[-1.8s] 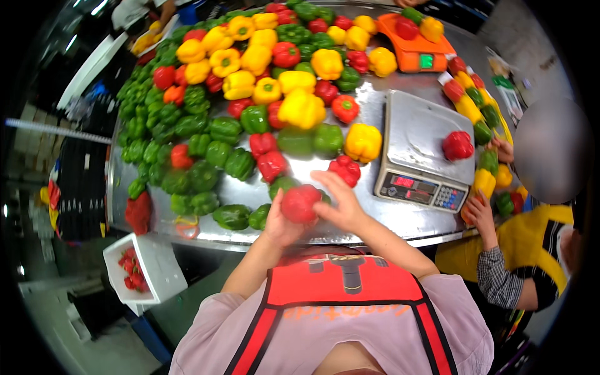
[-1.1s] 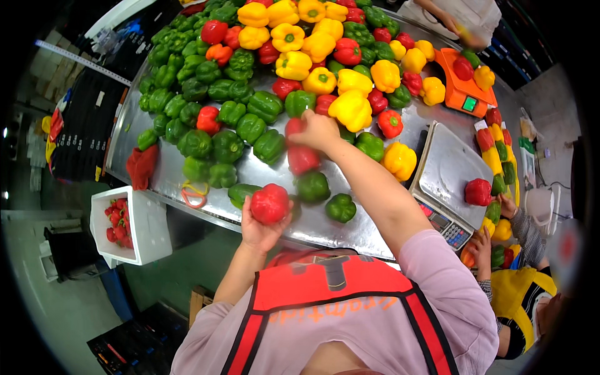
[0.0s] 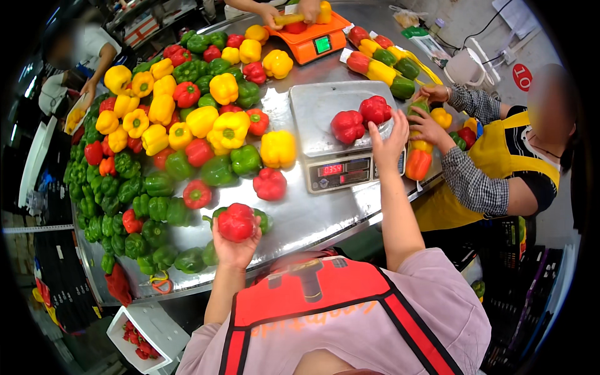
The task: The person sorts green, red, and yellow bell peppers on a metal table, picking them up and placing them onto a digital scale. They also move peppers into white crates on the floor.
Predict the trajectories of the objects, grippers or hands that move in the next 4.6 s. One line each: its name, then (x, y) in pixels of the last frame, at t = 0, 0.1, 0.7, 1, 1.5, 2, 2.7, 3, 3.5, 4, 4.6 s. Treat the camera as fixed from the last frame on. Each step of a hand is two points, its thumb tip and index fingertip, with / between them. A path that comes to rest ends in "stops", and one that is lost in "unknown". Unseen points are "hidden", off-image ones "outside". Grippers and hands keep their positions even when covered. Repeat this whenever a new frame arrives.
large smooth red bell pepper: (236, 222) (242, 223) (244, 225) (244, 225) (244, 225) (247, 223) (240, 231) (229, 248) (199, 293) (194, 359) outside
red bell pepper: (375, 110) (377, 109) (443, 144) (314, 217) (303, 216) (303, 216) (302, 219) (288, 215) (218, 210) hidden hidden
red bell pepper: (348, 127) (348, 127) (348, 127) (348, 127) (346, 126) (425, 123) (417, 136) (417, 136) (417, 136) hidden hidden
left hand: (213, 218)/(240, 207) (218, 217)/(246, 207) (219, 219)/(248, 209) (218, 219)/(247, 210) (220, 219)/(250, 210) (222, 216)/(252, 207) (214, 236)/(238, 216) (202, 257)/(234, 230) (184, 295)/(194, 279) (184, 360)/(188, 344) outside/(217, 374)
right hand: (367, 125)/(389, 110) (377, 116)/(395, 101) (447, 162)/(453, 140) (314, 234)/(320, 204) (338, 142)/(355, 113) (413, 122)/(434, 118) (311, 231)/(302, 204) (291, 226)/(282, 202) (208, 223)/(197, 199) (187, 362)/(176, 355) outside

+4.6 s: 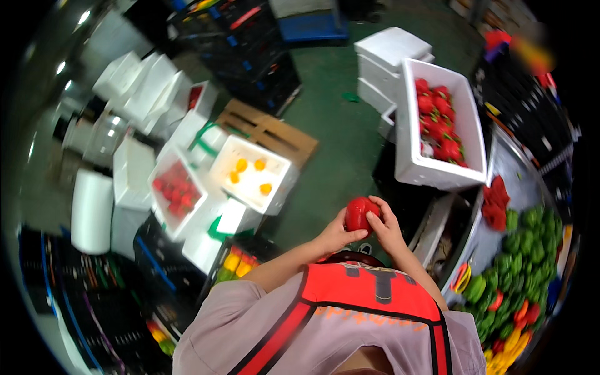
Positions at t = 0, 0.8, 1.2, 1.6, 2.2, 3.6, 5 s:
large smooth red bell pepper: (362, 215) (324, 208) (287, 185) (351, 106) (407, 55) hidden hidden
left hand: (367, 233)/(360, 207) (329, 215)/(324, 201) (290, 196)/(285, 183) (281, 177)/(273, 167) (264, 191)/(261, 199) (304, 141)/(306, 133) (467, 320)/(480, 322)
right hand: (368, 214)/(369, 198) (331, 199)/(326, 191) (288, 181)/(290, 170) (347, 106)/(362, 95) (403, 60)/(412, 50) (445, 219)/(450, 221) (378, 355)/(380, 357)

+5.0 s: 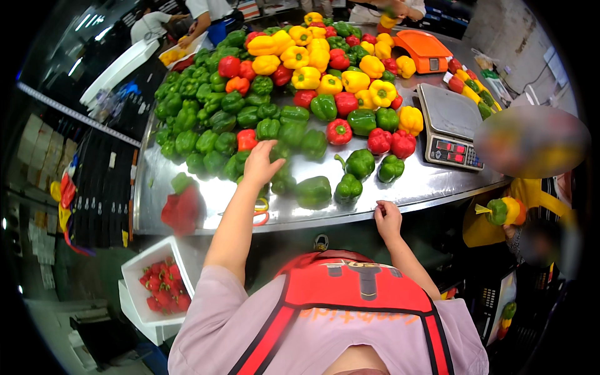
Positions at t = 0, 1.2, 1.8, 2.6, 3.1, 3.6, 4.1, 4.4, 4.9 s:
green bell pepper: (314, 143) (316, 129) (360, 139) (428, 169) (444, 148) (441, 155) (464, 115) (466, 106) (472, 108)
left hand: (282, 160)/(274, 140) (314, 138)/(311, 117) (336, 137)/(357, 137) (414, 193)/(414, 153) (360, 179)/(350, 156) (356, 179)/(347, 159) stops
right hand: (377, 209)/(378, 204) (376, 207)/(376, 202) (426, 190)/(426, 186) (436, 171)/(418, 154) (441, 153)/(444, 141) (437, 162)/(439, 148) (454, 122)/(472, 111) (452, 113)/(469, 98) (404, 133)/(400, 109)

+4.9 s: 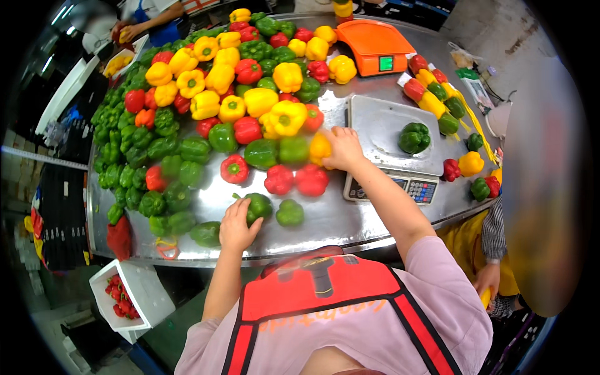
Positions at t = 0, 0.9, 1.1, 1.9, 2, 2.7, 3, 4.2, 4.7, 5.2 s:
red bell pepper: (279, 180) (279, 180) (279, 180) (281, 179) (281, 179) (357, 141) (362, 135) stops
green bell pepper: (414, 138) (414, 138) (414, 138) (414, 138) (414, 138) (414, 138) (414, 138) (418, 134) (434, 139) (434, 139)
yellow bell pepper: (322, 148) (384, 131) (384, 124) (390, 123) (390, 123) (390, 123) (390, 123) (390, 123) (385, 118) (408, 130)
left hand: (259, 220)/(247, 200) (258, 220)/(246, 199) (258, 220)/(246, 200) (286, 193)/(274, 167) (284, 192)/(274, 166) (338, 202)/(326, 158) (299, 207)/(284, 176) (271, 204)/(269, 196) stops
right hand: (324, 160)/(321, 130) (377, 148)/(392, 121) (373, 141)/(387, 114) (306, 195)/(311, 169) (315, 195)/(321, 168) (344, 159)/(364, 134) (363, 154)/(387, 136) (404, 140)/(427, 122) (377, 122)/(391, 98) (356, 140)/(362, 113)

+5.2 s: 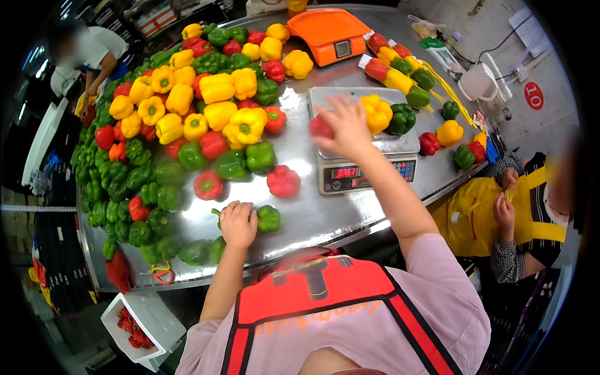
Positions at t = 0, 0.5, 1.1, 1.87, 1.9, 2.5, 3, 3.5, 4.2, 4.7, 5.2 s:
red bell pepper: (323, 128) (345, 121) stops
green bell pepper: (400, 119) (400, 119) (400, 119) (407, 117) (409, 118) (430, 180) (411, 174) (316, 195) (313, 194) (316, 198) (322, 193)
left hand: (253, 212)/(250, 205) (253, 212)/(251, 205) (253, 213)/(250, 204) (272, 230)/(262, 208) (271, 230)/(261, 208) (270, 229)/(258, 208) (285, 225)/(270, 199) (297, 191)/(311, 175) (317, 217)/(297, 173) (318, 219)/(302, 177) (303, 211)/(294, 174)
right hand: (323, 134)/(324, 105) (331, 155)/(335, 132) (342, 215)/(343, 205) (393, 124)/(410, 105) (394, 125)/(410, 105) (432, 185)/(431, 177) (403, 186)/(404, 158) (348, 192)/(341, 168) (327, 208)/(330, 166) (320, 212)/(332, 168) (315, 222)/(338, 167)

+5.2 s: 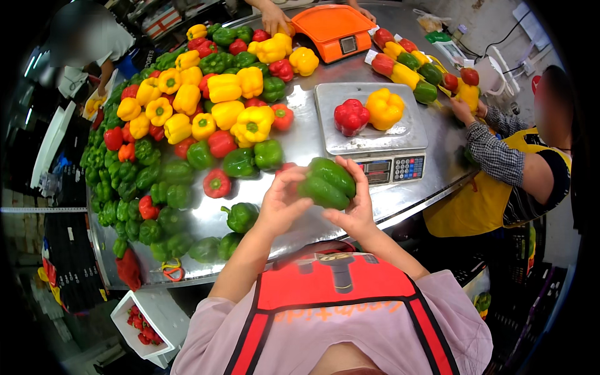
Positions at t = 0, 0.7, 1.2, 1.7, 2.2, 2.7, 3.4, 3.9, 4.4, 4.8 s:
red bell pepper: (351, 117) (351, 117) (351, 117) (351, 117) (351, 117) (351, 117) (351, 117) (346, 112) (353, 128) (466, 148)
green bell pepper: (327, 184) (330, 190) (449, 166) (440, 160) (450, 157) stops
yellow bell pepper: (384, 109) (384, 109) (384, 109) (384, 109) (378, 100) (376, 101) (431, 122) (440, 128) stops
left hand: (310, 205)/(301, 169) (325, 223)/(310, 167) (306, 203)/(299, 175) (301, 203)/(300, 187) stops
right hand: (323, 216)/(344, 161) (340, 215)/(339, 168) (434, 170)/(457, 164) (430, 165)/(447, 153) (353, 121)/(372, 91) (368, 118)/(382, 90) (422, 128)/(441, 120) (336, 125)/(345, 100) (339, 148)/(351, 119) (456, 146)/(475, 145)

